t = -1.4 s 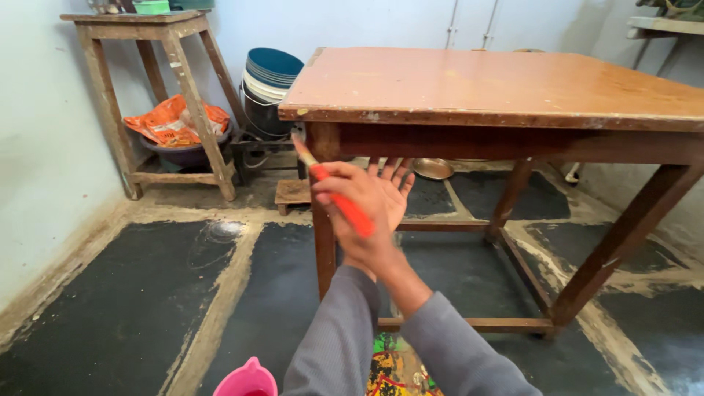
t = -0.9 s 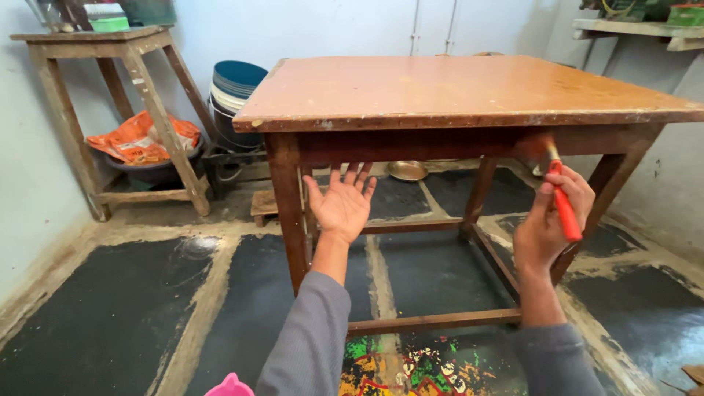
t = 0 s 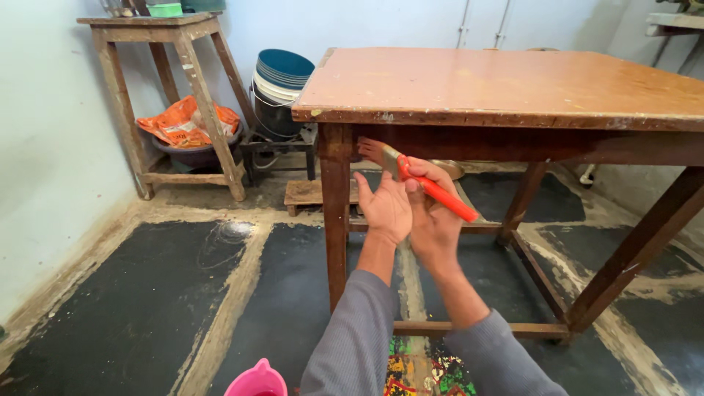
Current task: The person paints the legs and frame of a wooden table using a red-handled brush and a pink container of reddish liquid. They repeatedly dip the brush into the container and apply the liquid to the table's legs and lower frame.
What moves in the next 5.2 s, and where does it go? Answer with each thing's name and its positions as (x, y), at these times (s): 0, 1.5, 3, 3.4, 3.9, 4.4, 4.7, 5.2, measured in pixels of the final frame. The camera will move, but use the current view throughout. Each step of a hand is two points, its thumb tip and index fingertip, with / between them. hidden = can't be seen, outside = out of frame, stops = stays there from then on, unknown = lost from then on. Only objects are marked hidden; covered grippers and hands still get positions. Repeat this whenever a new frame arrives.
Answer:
red-handled paintbrush: (414, 175) (496, 164) (410, 190) (430, 249) (364, 339) (300, 375) (274, 379) (292, 358)
left hand: (354, 173)/(398, 155) (355, 170)/(401, 156) (348, 175)/(398, 155) (319, 251)/(351, 228) (303, 375)/(314, 366) outside outside outside
right hand: (404, 179)/(410, 167) (497, 170)/(508, 161) (407, 207)/(409, 193) (432, 260)/(438, 244) (373, 344)/(375, 330) (299, 372)/(303, 357) (268, 382)/(274, 369) (293, 356)/(297, 348)

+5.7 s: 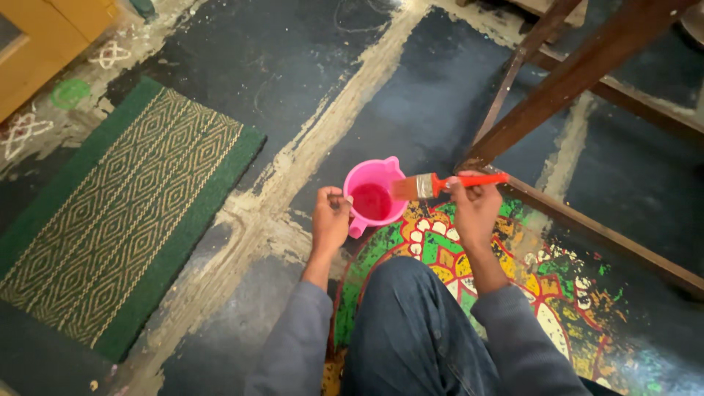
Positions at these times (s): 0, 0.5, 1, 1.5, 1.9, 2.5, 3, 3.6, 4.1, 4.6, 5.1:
red-handled paintbrush: (447, 184) (500, 228) (637, 329) (612, 332) (652, 338) (693, 364) outside outside outside outside hidden
left hand: (349, 200)/(341, 194) (408, 202)/(399, 191) (550, 282)/(544, 272) (574, 309)/(564, 289) (576, 308)/(569, 293) (596, 308)/(595, 306) outside outside outside outside outside
right hand: (456, 179)/(461, 174) (521, 244)/(514, 239) (668, 359)/(658, 337) (641, 352)/(627, 333) (679, 368)/(671, 347) outside outside outside outside unknown

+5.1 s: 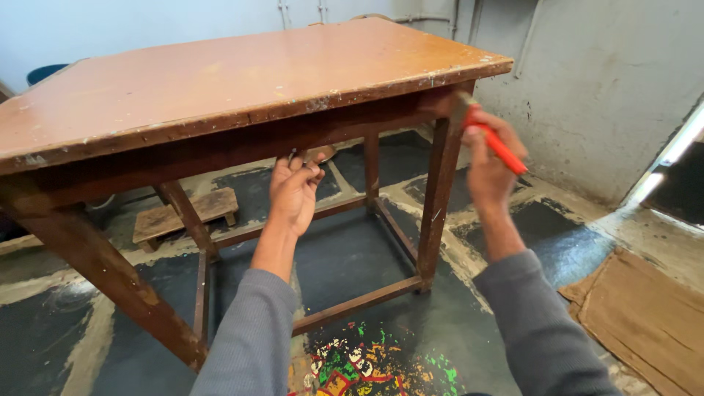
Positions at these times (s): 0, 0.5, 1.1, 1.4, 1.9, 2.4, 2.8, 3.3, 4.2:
red-handled paintbrush: (473, 121) (340, 170) (467, 142) (338, 174) (398, 141) (314, 184) (334, 164) (507, 129) (442, 131)
left hand: (314, 172)/(302, 143) (312, 172)/(299, 147) (236, 164)/(280, 141) (216, 171)/(275, 144) (213, 172)/(273, 144) (214, 174)/(276, 145) (214, 175)/(276, 148) (233, 172)/(275, 145) (272, 161)/(315, 134)
right hand: (474, 126)/(476, 114) (339, 182)/(337, 168) (458, 146)/(462, 137) (333, 184)/(329, 170) (398, 146)/(400, 134) (314, 199)/(303, 188) (335, 179)/(336, 166) (494, 124)/(497, 119) (433, 141)/(437, 130)

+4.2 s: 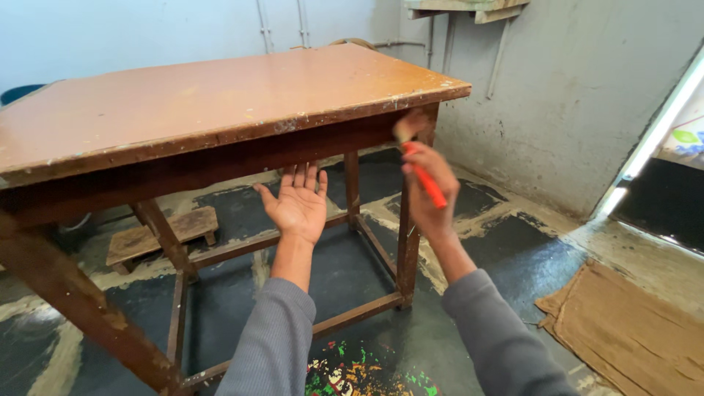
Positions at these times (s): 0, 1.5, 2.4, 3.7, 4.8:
red-handled paintbrush: (416, 157) (451, 157) (438, 176) (385, 172) (472, 147)
left hand: (252, 184)/(295, 158) (347, 181)/(338, 155) (346, 178)/(335, 152) (341, 179)/(333, 155) (343, 184)/(335, 153)
right hand: (408, 166)/(411, 156) (446, 169)/(447, 157) (433, 188)/(435, 176) (380, 179)/(382, 170) (478, 150)/(478, 143)

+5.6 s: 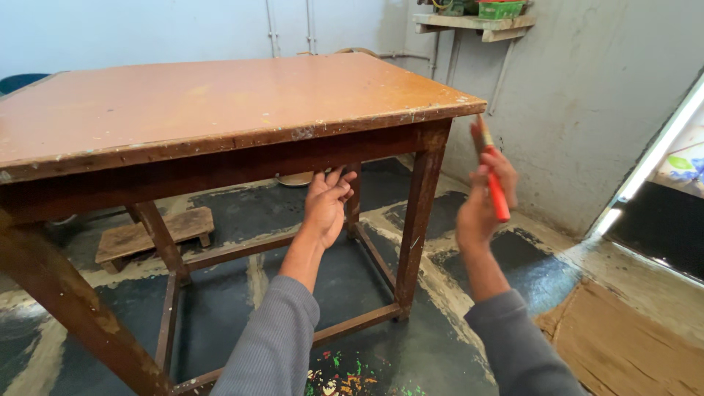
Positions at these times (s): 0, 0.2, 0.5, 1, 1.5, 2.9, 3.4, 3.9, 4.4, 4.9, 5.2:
red-handled paintbrush: (491, 165) (413, 174) (431, 160) (377, 177) (455, 171) (271, 200) (449, 157) (317, 197) (188, 246) (223, 238) (277, 200)
left hand: (346, 188)/(338, 161) (346, 188)/(337, 162) (345, 190)/(337, 162) (343, 188)/(334, 164) (298, 196)/(285, 170) (275, 206)/(263, 179) (283, 209)/(256, 175) (287, 217)/(287, 196) (194, 244)/(223, 239) (222, 263)/(215, 237) (269, 220)/(266, 197)
right hand: (483, 165)/(486, 157) (407, 182)/(406, 175) (437, 162)/(439, 153) (371, 187)/(370, 181) (442, 170)/(443, 164) (261, 208)/(257, 199) (457, 157)/(460, 152) (304, 205)/(303, 193) (209, 276)/(183, 241) (297, 133)/(291, 122) (295, 131)/(292, 119)

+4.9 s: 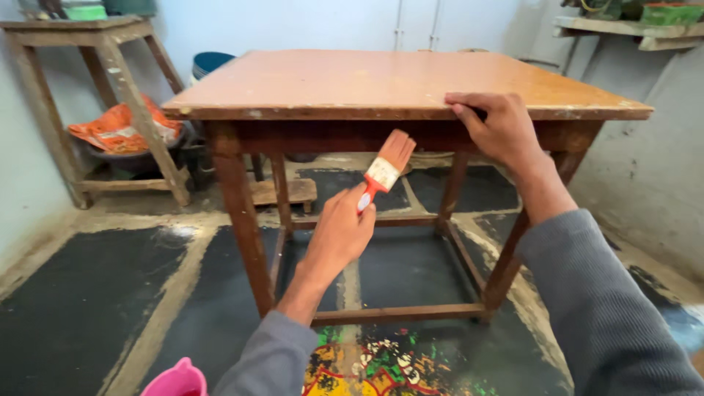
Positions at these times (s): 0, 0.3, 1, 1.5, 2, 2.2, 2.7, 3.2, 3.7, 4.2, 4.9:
red-handled paintbrush: (374, 185) (422, 163) (361, 161) (391, 149) (345, 185) (359, 192) (360, 183) (336, 144) (315, 165) (454, 161) (373, 172)
left hand: (372, 205)/(366, 184) (413, 179)/(411, 160) (362, 185)/(350, 179) (389, 167)/(378, 154) (329, 200)/(350, 199) (331, 198)/(364, 191) (370, 201)/(369, 187) (341, 150)/(326, 137) (321, 165)/(311, 173) (458, 162)/(448, 161) (382, 170)/(376, 169)

